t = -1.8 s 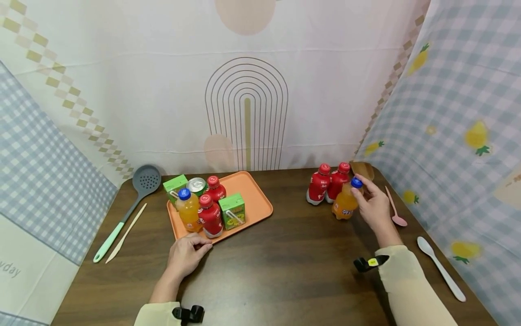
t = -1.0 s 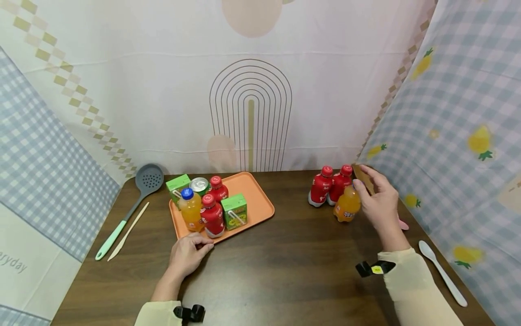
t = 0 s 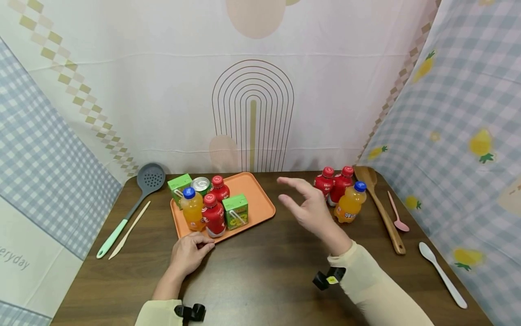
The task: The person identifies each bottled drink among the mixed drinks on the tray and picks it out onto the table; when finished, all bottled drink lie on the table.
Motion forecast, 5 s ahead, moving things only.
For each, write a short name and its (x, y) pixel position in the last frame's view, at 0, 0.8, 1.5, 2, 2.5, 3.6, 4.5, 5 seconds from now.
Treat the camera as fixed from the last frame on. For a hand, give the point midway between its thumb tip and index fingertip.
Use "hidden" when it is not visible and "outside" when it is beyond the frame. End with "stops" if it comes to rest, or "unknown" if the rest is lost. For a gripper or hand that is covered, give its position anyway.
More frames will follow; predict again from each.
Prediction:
red bottle with red cap: (213, 216) (213, 216) (213, 218) (213, 219) (218, 226) (264, 232) (305, 219) (322, 217)
right hand: (281, 188) (220, 200) (205, 203) (203, 207) (213, 207) (266, 214) (311, 203) (328, 199)

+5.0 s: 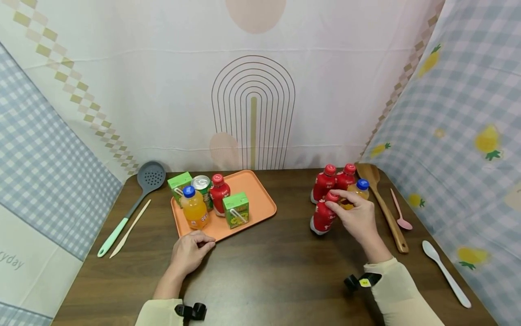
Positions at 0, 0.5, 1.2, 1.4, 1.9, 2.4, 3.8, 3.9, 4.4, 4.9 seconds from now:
red bottle with red cap: (324, 216) (330, 212) (332, 207) stops
right hand: (330, 197) (337, 194) (339, 189) (339, 189) (339, 187) (339, 187) (272, 195) (260, 197) (207, 198) (187, 192)

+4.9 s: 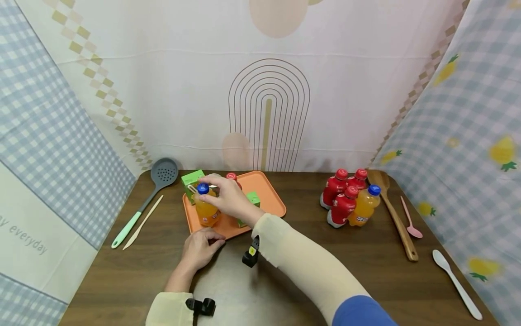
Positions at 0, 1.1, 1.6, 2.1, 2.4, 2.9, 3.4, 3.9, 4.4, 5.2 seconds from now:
orange soda bottle with blue cap: (207, 206) (220, 214) (227, 216) (229, 216) (229, 216) (236, 223) (268, 232) (308, 232) (338, 231) (353, 228)
right hand: (201, 189) (214, 195) (221, 198) (225, 197) (225, 198) (236, 203) (272, 214) (315, 214) (348, 212) (366, 210)

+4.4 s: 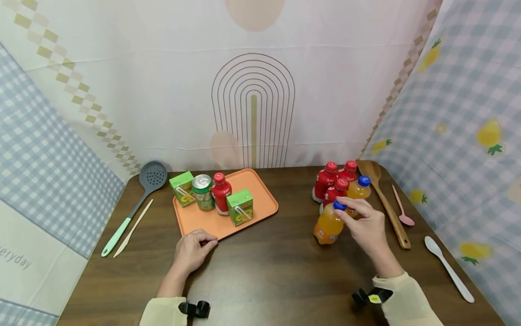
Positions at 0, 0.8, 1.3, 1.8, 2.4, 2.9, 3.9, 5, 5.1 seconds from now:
orange soda bottle with blue cap: (330, 225) (344, 221) stops
right hand: (338, 205) (355, 202) (357, 201) (355, 202) (354, 201) (355, 202) (345, 198) (222, 175) (219, 175)

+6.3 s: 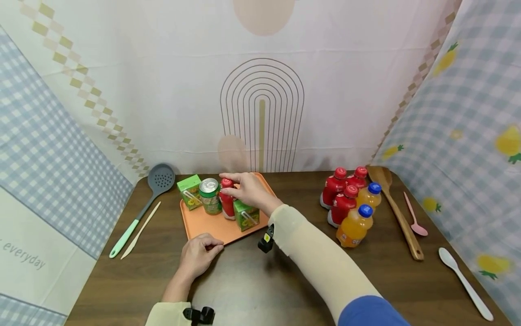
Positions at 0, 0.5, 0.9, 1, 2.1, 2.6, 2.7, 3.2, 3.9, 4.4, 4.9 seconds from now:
red bottle with red cap: (228, 199) (234, 196) (246, 191) (249, 191) (271, 199) (272, 200) (273, 200) (278, 200) (317, 237) (353, 258) (380, 254)
right hand: (223, 183) (229, 180) (241, 177) (243, 177) (267, 181) (269, 182) (269, 183) (279, 182) (322, 216) (361, 238) (389, 234)

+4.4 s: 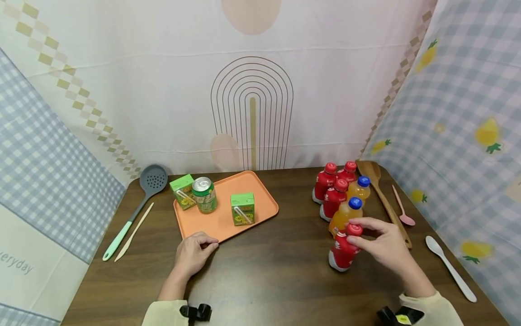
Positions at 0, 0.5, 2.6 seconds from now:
red bottle with red cap: (345, 249) (370, 245) (369, 216)
right hand: (352, 229) (378, 224) (375, 198)

